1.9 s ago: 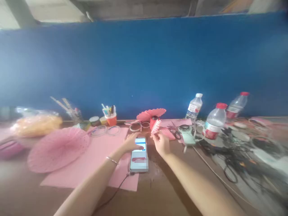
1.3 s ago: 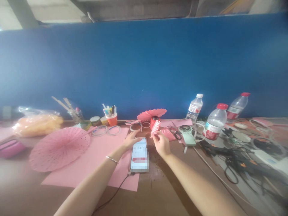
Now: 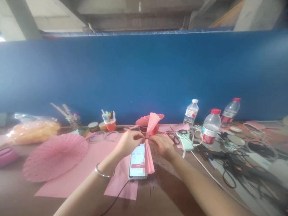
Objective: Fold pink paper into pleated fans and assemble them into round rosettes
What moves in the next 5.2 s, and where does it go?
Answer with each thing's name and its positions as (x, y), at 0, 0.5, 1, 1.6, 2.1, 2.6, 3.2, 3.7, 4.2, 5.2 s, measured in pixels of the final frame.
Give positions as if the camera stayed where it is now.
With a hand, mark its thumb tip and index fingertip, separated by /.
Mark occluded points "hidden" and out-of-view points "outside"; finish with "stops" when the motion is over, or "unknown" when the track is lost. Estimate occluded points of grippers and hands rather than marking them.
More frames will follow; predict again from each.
pleated pink paper strip: (148, 139) (148, 138) (149, 138) (149, 145) (150, 133) (149, 139) (146, 138) (146, 139) (145, 141) (167, 169)
left hand: (143, 140)/(145, 142) (143, 139)/(145, 143) (145, 137)/(144, 140) (146, 138)/(143, 139) (146, 134)/(143, 136) (143, 137)/(145, 137) (143, 136)/(145, 137) (143, 136)/(144, 138) (142, 137)/(142, 138) (161, 164)/(162, 169)
right hand: (151, 141)/(148, 140) (153, 138)/(150, 140) (153, 136)/(150, 139) (153, 140)/(148, 140) (153, 138)/(150, 140) (149, 138)/(148, 139) (150, 137)/(148, 141) (150, 136)/(148, 140) (151, 138)/(149, 143) (165, 161)/(164, 166)

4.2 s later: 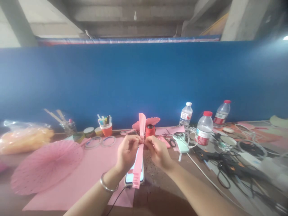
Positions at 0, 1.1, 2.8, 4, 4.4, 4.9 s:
pleated pink paper strip: (141, 146) (164, 174) hidden (161, 173) stops
left hand: (137, 141)/(138, 142) (158, 169)/(159, 174) (140, 151)/(140, 147) (144, 158)/(133, 144) (132, 170)/(137, 143) (134, 158)/(134, 140)
right hand: (147, 142)/(145, 147) (162, 165)/(161, 170) unknown

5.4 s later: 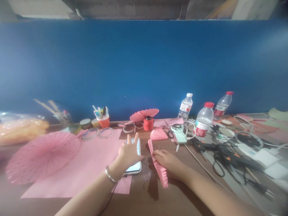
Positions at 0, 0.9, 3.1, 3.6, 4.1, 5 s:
pleated pink paper strip: (157, 163) (157, 163) hidden (144, 152) stops
smartphone: (133, 157) (118, 148) (120, 149) (120, 149) (118, 146) (118, 146)
flat pink paper sheet: (112, 160) (98, 159) (92, 152) stops
left hand: (143, 157)/(137, 135) (124, 132)/(114, 126) (129, 137)/(120, 127) (127, 140)/(120, 127) (134, 146)/(135, 148) (137, 151)/(137, 153)

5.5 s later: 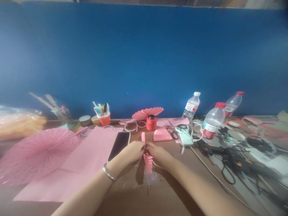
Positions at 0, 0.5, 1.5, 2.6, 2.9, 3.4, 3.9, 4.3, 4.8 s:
left hand: (142, 149)/(143, 152) (144, 151)/(143, 155) (143, 154)/(143, 156) (146, 153)/(144, 155) (145, 153)/(142, 155) (138, 151)/(137, 157) (139, 148)/(138, 153) (140, 148)/(140, 153) (141, 148)/(141, 152)
right hand: (151, 153)/(145, 152) (148, 152)/(145, 151) (151, 153)/(150, 156) (149, 150)/(148, 147) (148, 150)/(149, 148) (146, 152)/(143, 152) (146, 151)/(143, 151) stops

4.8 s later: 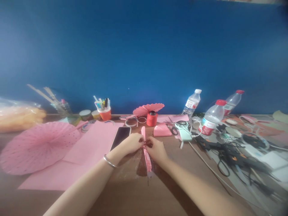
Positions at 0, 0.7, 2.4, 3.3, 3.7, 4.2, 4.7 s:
left hand: (141, 142)/(142, 146) (144, 148)/(143, 148) unknown

